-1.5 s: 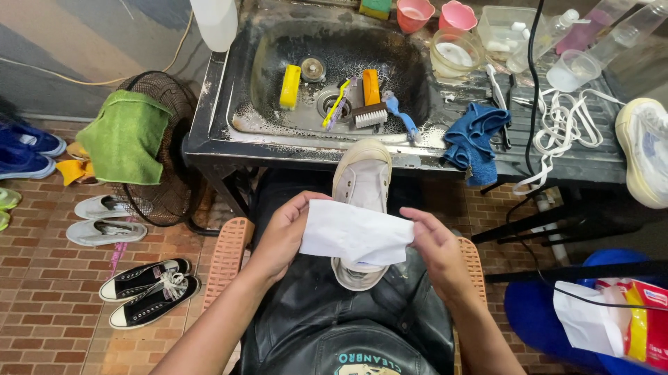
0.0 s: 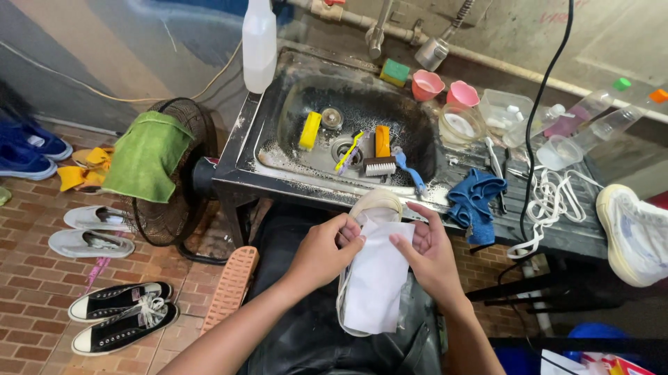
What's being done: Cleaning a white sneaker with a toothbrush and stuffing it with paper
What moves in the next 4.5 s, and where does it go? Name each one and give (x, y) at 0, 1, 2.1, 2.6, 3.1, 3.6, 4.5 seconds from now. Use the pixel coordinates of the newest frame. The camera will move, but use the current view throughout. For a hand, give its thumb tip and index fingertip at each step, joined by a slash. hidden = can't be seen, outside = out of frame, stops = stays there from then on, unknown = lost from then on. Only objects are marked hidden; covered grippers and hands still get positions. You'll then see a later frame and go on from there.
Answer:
white tissue paper sheet: (376, 276) (371, 257) (383, 253) (386, 252) (383, 249) (381, 251) (381, 255)
white laceless sneaker: (373, 262) (370, 260) (391, 253) (387, 254) (386, 250) (382, 252) (380, 252)
left hand: (360, 241)/(358, 237) (354, 215)/(352, 216) (391, 276)/(393, 263) (396, 283)/(401, 266) (369, 299)/(366, 288) (367, 301)/(364, 292) (362, 302)/(354, 297)
right hand: (391, 237)/(406, 204) (398, 214)/(411, 197) (397, 291)/(401, 268) (403, 280)/(401, 267) (403, 295)/(402, 287) (397, 300)/(398, 295) (397, 305)/(398, 302)

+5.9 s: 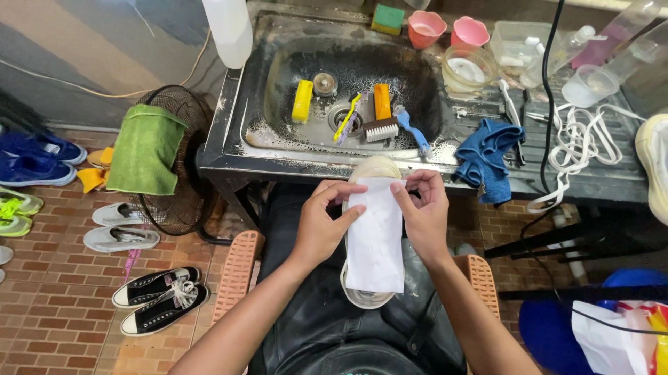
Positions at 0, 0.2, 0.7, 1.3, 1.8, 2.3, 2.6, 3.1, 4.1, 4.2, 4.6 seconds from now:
white tissue paper sheet: (375, 235) (375, 234) (374, 232) (377, 230) (381, 227) (390, 225) (387, 226) (387, 228) stops
white laceless sneaker: (372, 232) (372, 232) (372, 233) (375, 230) (380, 229) (384, 229) stops
left hand: (365, 207)/(363, 190) (363, 207)/(356, 195) (366, 206)/(359, 181) (358, 214)/(354, 185) (383, 272)/(409, 241) (390, 260)/(409, 244) (390, 262)/(410, 245) (389, 274)/(410, 243) (393, 238)/(406, 218) stops
right hand: (396, 182)/(413, 178) (395, 182)/(413, 178) (395, 179)/(411, 178) (415, 201)/(426, 192) (407, 271)/(410, 255) (408, 259)/(406, 251) (409, 252)/(406, 253) (409, 246)/(411, 232) (408, 227)/(404, 220) (407, 227)/(404, 220) (405, 224)/(408, 212)

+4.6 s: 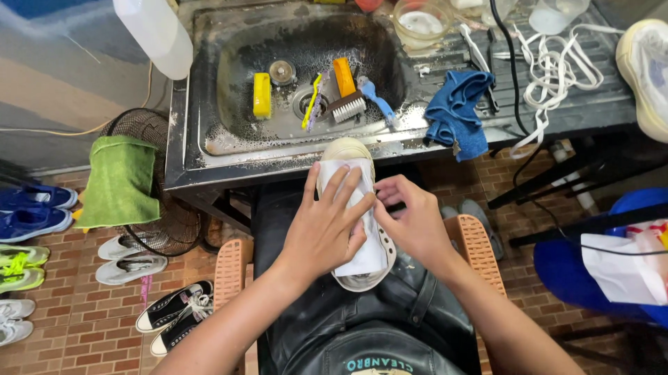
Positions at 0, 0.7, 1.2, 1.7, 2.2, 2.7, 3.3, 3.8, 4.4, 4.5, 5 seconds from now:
white tissue paper sheet: (355, 217) (354, 219) (346, 217) (328, 223) (328, 228) (321, 233) (324, 231) (322, 237) (330, 230) stops
white laceless sneaker: (356, 215) (356, 217) (349, 216) (331, 222) (326, 225) (321, 228) (322, 227) (325, 233) (326, 228) stops
left hand: (361, 224)/(370, 197) (357, 228)/(363, 185) (325, 214)/(320, 188) (324, 264)/(317, 254) (310, 261)/(312, 253) (314, 241)/(309, 237) (307, 225)/(306, 232) (320, 219)/(315, 215) (312, 209)/(316, 201) (314, 208)/(317, 200) (324, 209)/(318, 198)
right hand: (375, 204)/(376, 191) (381, 203)/(367, 193) (371, 208)/(369, 196) (329, 257)/(322, 234) (333, 258)/(322, 235) (325, 242)/(320, 226) (320, 236)/(317, 219) (322, 227)/(318, 216) (324, 215)/(318, 201) (325, 215)/(320, 200) (325, 218)/(320, 205)

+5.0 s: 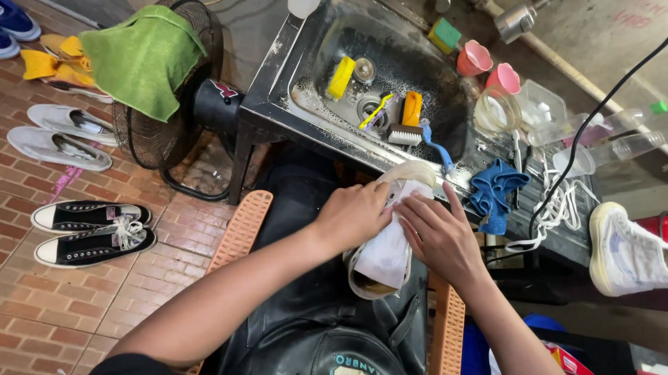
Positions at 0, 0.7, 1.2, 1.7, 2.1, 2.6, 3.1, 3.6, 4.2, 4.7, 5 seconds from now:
white tissue paper sheet: (391, 234) (393, 236) (395, 233) (394, 236) (404, 230) (407, 230) (416, 232) (415, 238) (425, 243) (422, 239) (421, 239)
white laceless sneaker: (389, 230) (392, 232) (394, 229) (395, 231) (402, 229) (405, 229) (414, 230) (415, 232) (424, 236) stops
left hand: (391, 212)/(381, 199) (390, 216)/(382, 206) (396, 199)/(385, 201) (406, 201)/(382, 201) (414, 182)/(414, 177) (421, 178)/(412, 169) (430, 219)/(438, 201) (426, 222)/(441, 198) (429, 224)/(447, 198) (422, 221)/(450, 195) (421, 221)/(451, 195)
right hand: (399, 221)/(398, 208) (404, 217)/(406, 198) (403, 217)/(408, 190) (405, 215)/(412, 182) (429, 194)/(444, 190) (441, 197)/(442, 193) (430, 215)/(440, 211) (437, 217)/(436, 210) (445, 227)/(444, 215) stops

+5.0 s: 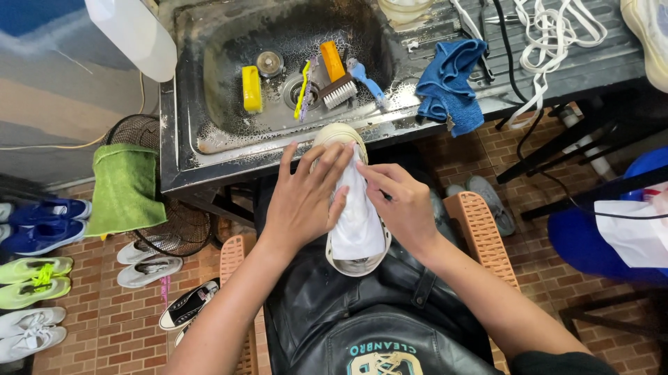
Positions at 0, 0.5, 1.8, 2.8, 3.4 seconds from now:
white tissue paper sheet: (354, 205) (354, 205) (353, 208) (343, 202) (339, 204)
white laceless sneaker: (353, 200) (353, 199) (351, 200) (342, 201) (338, 203)
left hand: (346, 188)/(355, 145) (345, 189)/(360, 153) (346, 188)/(357, 143) (319, 153)/(314, 152) (304, 165)/(309, 157)
right hand: (374, 178)/(358, 169) (372, 174)/(366, 161) (373, 185)/(354, 167) (349, 145)/(354, 138) (352, 153)/(348, 146)

